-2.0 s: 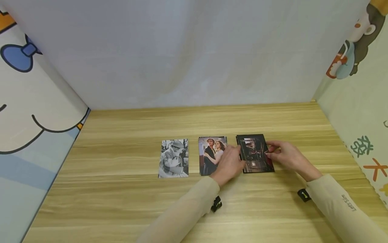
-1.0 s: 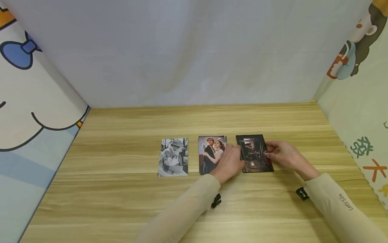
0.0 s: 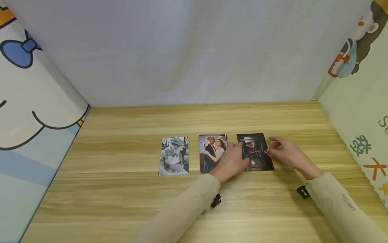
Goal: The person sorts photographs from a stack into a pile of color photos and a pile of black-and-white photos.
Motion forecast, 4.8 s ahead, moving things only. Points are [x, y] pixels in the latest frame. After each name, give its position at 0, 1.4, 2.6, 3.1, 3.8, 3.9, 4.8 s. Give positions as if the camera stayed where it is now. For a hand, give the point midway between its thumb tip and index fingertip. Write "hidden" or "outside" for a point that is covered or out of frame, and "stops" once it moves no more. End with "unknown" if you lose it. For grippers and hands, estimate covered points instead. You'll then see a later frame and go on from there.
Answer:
left hand: [240, 149] [213, 149] [203, 151] [203, 152] [204, 151] [204, 151] [202, 148]
right hand: [261, 143] [248, 137] [222, 144] [221, 146] [220, 147] [221, 147] [225, 146]

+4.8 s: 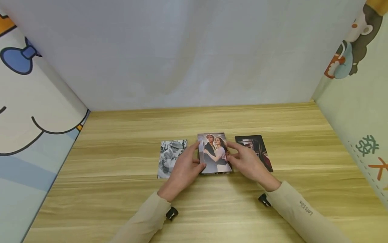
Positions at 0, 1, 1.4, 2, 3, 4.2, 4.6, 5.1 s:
color photo of an embracing couple: [214, 153] [216, 146] [220, 144] [230, 144] [244, 143] [258, 144] stops
left hand: [200, 150] [199, 146] [203, 146] [212, 146] [223, 144] [238, 145] stops
right hand: [223, 148] [228, 140] [231, 140] [241, 139] [252, 137] [265, 137] [265, 139] [264, 140]

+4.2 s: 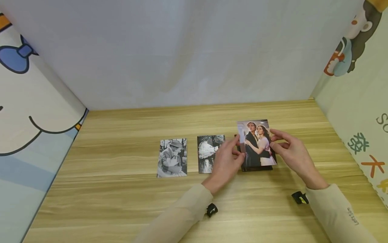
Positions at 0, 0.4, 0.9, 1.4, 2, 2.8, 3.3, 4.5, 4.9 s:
color photo of an embracing couple: [256, 143] [258, 145] [256, 146] [256, 148] [255, 149] stops
left hand: [236, 143] [237, 145] [237, 146] [236, 147] [235, 148] [235, 151] [235, 153] stops
right hand: [264, 135] [263, 138] [263, 139] [261, 141] [260, 142] stops

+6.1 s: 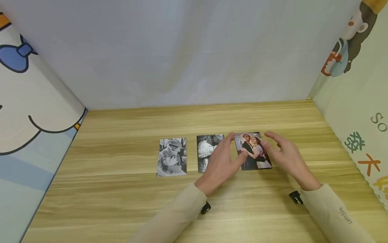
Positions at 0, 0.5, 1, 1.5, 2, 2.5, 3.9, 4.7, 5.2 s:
left hand: [235, 140] [223, 141] [207, 144] [199, 148] [198, 151] [200, 152] [202, 154] [202, 152] [199, 147]
right hand: [257, 136] [248, 136] [237, 138] [228, 144] [223, 145] [219, 146] [217, 149] [219, 147] [219, 144]

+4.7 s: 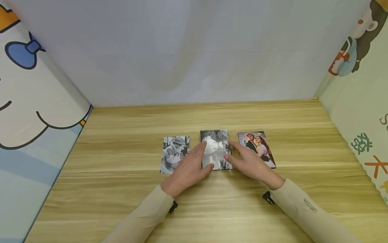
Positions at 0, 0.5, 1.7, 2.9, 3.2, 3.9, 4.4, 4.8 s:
black-and-white photo of a white dress: [216, 149] [214, 145] [213, 143] [199, 145] [195, 147] [184, 147] [179, 147] [176, 148]
left hand: [206, 150] [202, 146] [196, 143] [182, 143] [179, 143] [168, 143] [165, 143] [162, 144]
right hand: [223, 146] [223, 143] [222, 141] [209, 141] [206, 141] [196, 141] [191, 139] [187, 141]

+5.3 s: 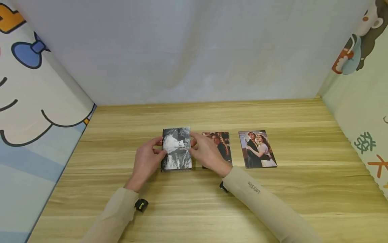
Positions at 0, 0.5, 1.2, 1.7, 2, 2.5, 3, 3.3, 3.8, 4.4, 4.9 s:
left hand: [163, 143] [164, 145] [165, 146] [165, 146] [165, 146] [166, 146] [167, 147] [167, 145] [172, 142] [178, 142] [191, 143]
right hand: [188, 140] [188, 143] [187, 145] [187, 145] [187, 147] [187, 146] [185, 146] [186, 144] [193, 140] [205, 140] [217, 142]

